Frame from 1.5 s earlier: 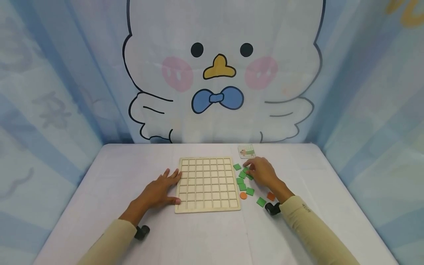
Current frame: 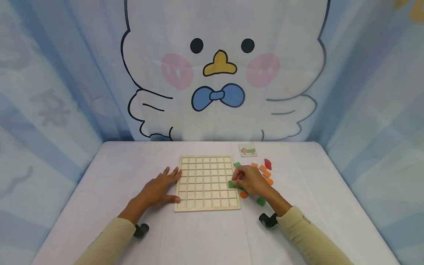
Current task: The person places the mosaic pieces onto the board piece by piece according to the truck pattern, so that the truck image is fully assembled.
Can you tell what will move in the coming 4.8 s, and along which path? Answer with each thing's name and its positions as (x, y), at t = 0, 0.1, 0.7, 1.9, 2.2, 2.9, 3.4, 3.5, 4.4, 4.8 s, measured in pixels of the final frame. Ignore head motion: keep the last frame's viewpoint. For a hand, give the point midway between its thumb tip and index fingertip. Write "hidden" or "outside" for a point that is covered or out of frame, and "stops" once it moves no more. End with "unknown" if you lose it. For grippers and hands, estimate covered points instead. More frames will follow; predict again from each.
green square tile: hidden hidden hidden (239, 174) (236, 174) (230, 178) stops
right hand: (234, 181) (234, 183) (233, 182) (241, 172) (237, 172) (232, 175) (232, 173) (234, 171) (239, 164) (240, 165)

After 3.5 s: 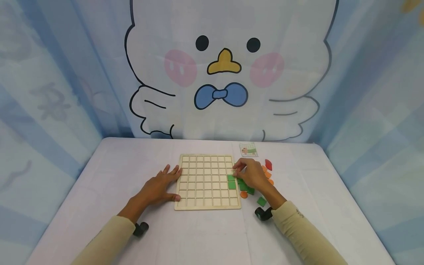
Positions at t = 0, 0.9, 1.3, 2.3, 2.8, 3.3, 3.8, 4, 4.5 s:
green square tile: hidden (238, 166) (239, 167) (224, 183) stops
right hand: (234, 171) (239, 164) (241, 165) (227, 180) (226, 183) (234, 177) (241, 178) (241, 179) (241, 175)

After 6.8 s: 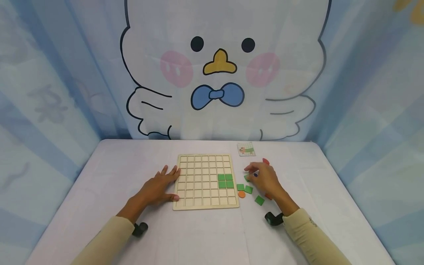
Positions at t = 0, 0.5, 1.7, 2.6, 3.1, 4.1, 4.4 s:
green square tile: (248, 177) (245, 178) (215, 182) stops
green square tile: (240, 188) (240, 188) hidden hidden (240, 187) (233, 181) (224, 180)
right hand: (247, 174) (246, 177) (217, 179) (227, 175) (241, 180) (234, 179) (223, 179)

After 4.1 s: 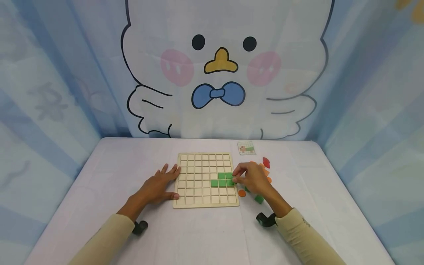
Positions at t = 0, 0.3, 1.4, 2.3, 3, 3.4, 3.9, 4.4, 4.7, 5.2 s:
green square tile: (233, 180) (224, 180) (206, 183) stops
green square tile: (248, 190) (248, 190) (248, 190) hidden (248, 188) (247, 186) (232, 179) (219, 175) (215, 175) (213, 176)
right hand: (234, 178) (223, 178) (206, 181) (224, 178) (246, 187) (246, 185) (230, 176) (219, 172) (215, 172) (213, 173)

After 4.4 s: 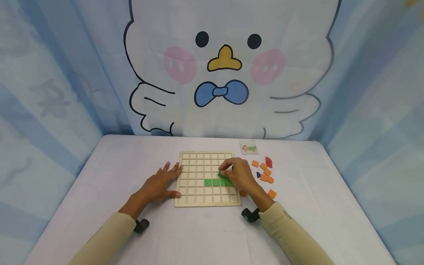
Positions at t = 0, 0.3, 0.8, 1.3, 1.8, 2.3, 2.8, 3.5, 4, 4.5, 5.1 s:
green square tile: (261, 200) (261, 200) (261, 200) (261, 200) (261, 200) (261, 200) (261, 199) (254, 198) (244, 194) (225, 186) (209, 175)
right hand: (221, 171) (217, 171) (215, 172) (218, 171) (238, 169) (256, 178) (262, 192) (255, 195) (247, 192) (228, 184) (211, 173)

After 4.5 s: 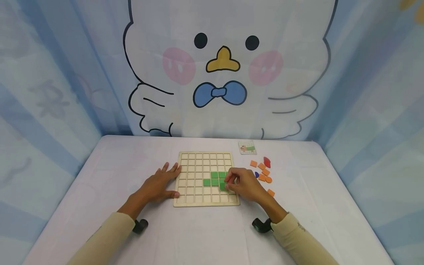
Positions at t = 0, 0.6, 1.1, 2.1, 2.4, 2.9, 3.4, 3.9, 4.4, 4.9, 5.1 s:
green square tile: (224, 186) (207, 175) (207, 175) (207, 175) (207, 175) (207, 175) (207, 175) (207, 175) (207, 175) (207, 175) hidden
orange square tile: (254, 163) (254, 163) (254, 163) (254, 163) (254, 163) (254, 163) (253, 163) (245, 165) (224, 172) (206, 178) (201, 180)
right hand: (227, 184) (209, 173) (209, 173) (223, 168) (236, 164) (252, 160) (253, 162) (246, 163) (226, 171) (209, 177) (204, 178)

